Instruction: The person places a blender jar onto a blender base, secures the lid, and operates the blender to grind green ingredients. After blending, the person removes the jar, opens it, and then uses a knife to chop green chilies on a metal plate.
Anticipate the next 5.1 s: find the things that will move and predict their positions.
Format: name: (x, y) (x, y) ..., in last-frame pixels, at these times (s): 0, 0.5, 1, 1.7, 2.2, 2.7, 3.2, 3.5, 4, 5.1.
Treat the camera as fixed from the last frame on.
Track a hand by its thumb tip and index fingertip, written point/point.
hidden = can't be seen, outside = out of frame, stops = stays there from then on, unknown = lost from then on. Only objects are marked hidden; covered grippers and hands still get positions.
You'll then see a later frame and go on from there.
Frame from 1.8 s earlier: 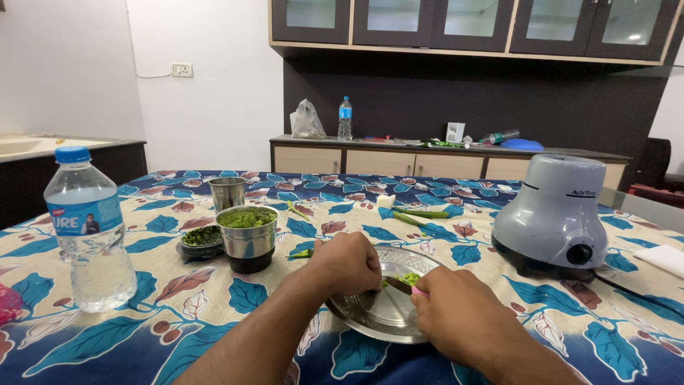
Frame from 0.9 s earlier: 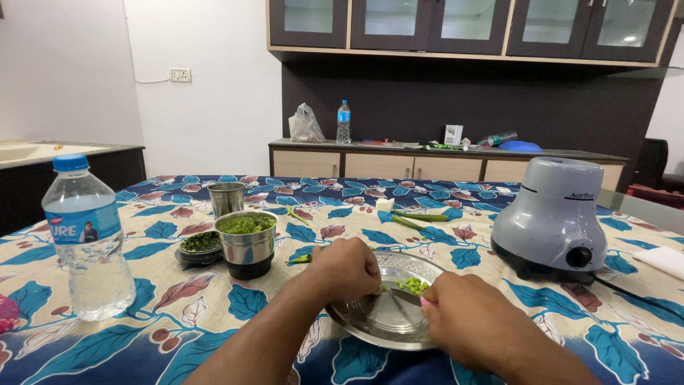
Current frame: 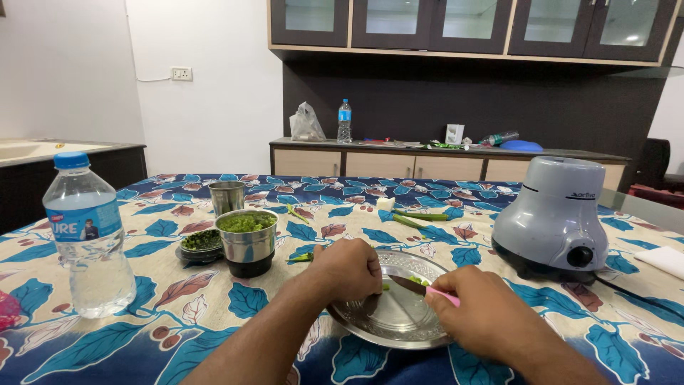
pink-handled knife: (423, 290) (412, 293) (407, 295) (423, 301) (468, 283) (413, 291) (406, 296) (403, 295) (404, 297) (428, 296)
right hand: (426, 298)/(436, 298) (419, 302)/(424, 303) (416, 308)/(423, 313) (432, 310)/(450, 329) (479, 293)/(492, 314) (415, 301)/(426, 305) (414, 307)/(425, 314) (411, 305)/(423, 311) (412, 311)/(424, 315) (434, 304)/(444, 306)

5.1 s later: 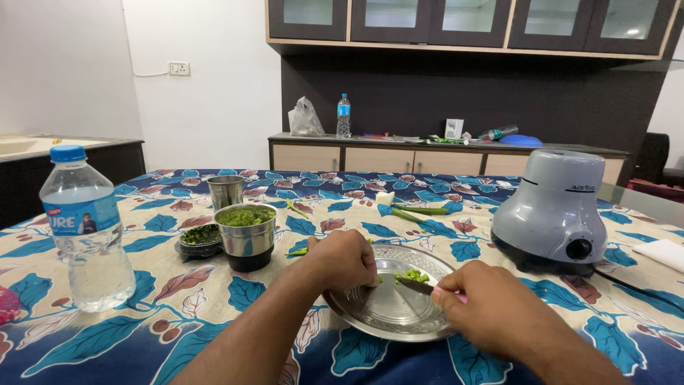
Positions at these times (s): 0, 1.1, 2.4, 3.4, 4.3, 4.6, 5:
pink-handled knife: (427, 290) (407, 288) (404, 291) (438, 289) (420, 286) (415, 289) (431, 272)
right hand: (434, 297)/(444, 300) (414, 299)/(423, 309) (412, 302)/(425, 310) (443, 298)/(451, 302) (428, 296)/(433, 296) (424, 299)/(430, 300) (439, 282)/(445, 282)

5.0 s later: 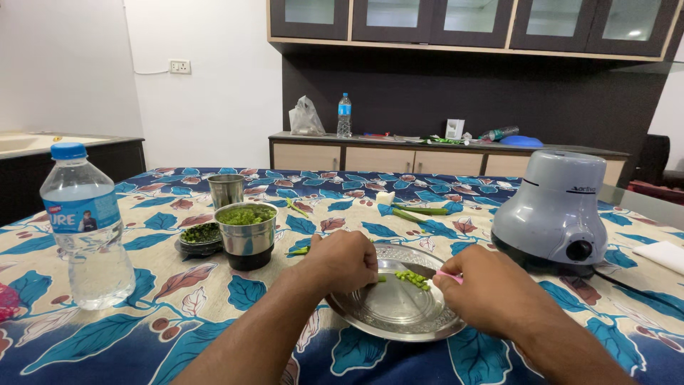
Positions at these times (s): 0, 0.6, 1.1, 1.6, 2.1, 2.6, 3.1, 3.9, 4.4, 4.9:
pink-handled knife: (432, 273) (410, 283) (401, 289) (408, 293) (443, 284) (415, 286) (411, 288) (405, 287) (411, 296) (444, 287)
right hand: (439, 283)/(445, 283) (419, 293)/(424, 295) (410, 302)/(418, 308) (420, 305)/(429, 310) (450, 295)/(456, 301) (421, 297)/(430, 298) (422, 300)/(428, 300) (413, 299)/(420, 303) (419, 304)/(431, 319) (445, 296)/(456, 298)

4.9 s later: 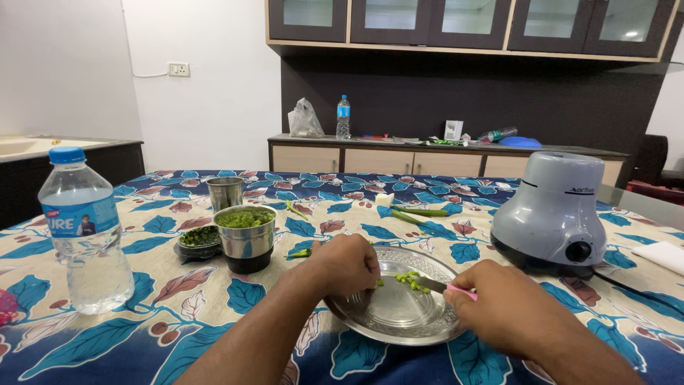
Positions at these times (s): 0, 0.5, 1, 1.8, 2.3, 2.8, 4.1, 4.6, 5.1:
pink-handled knife: (444, 288) (450, 284) (487, 293) (401, 287) (397, 289) (413, 297) (392, 290) (409, 296) (406, 287)
right hand: (445, 297)/(455, 299) (461, 292)/(472, 304) (498, 290)/(517, 317) (413, 296)/(420, 306) (405, 299)/(419, 311) (427, 308)/(440, 323) (400, 304)/(415, 312) (423, 308)/(433, 318) (418, 298)/(425, 305)

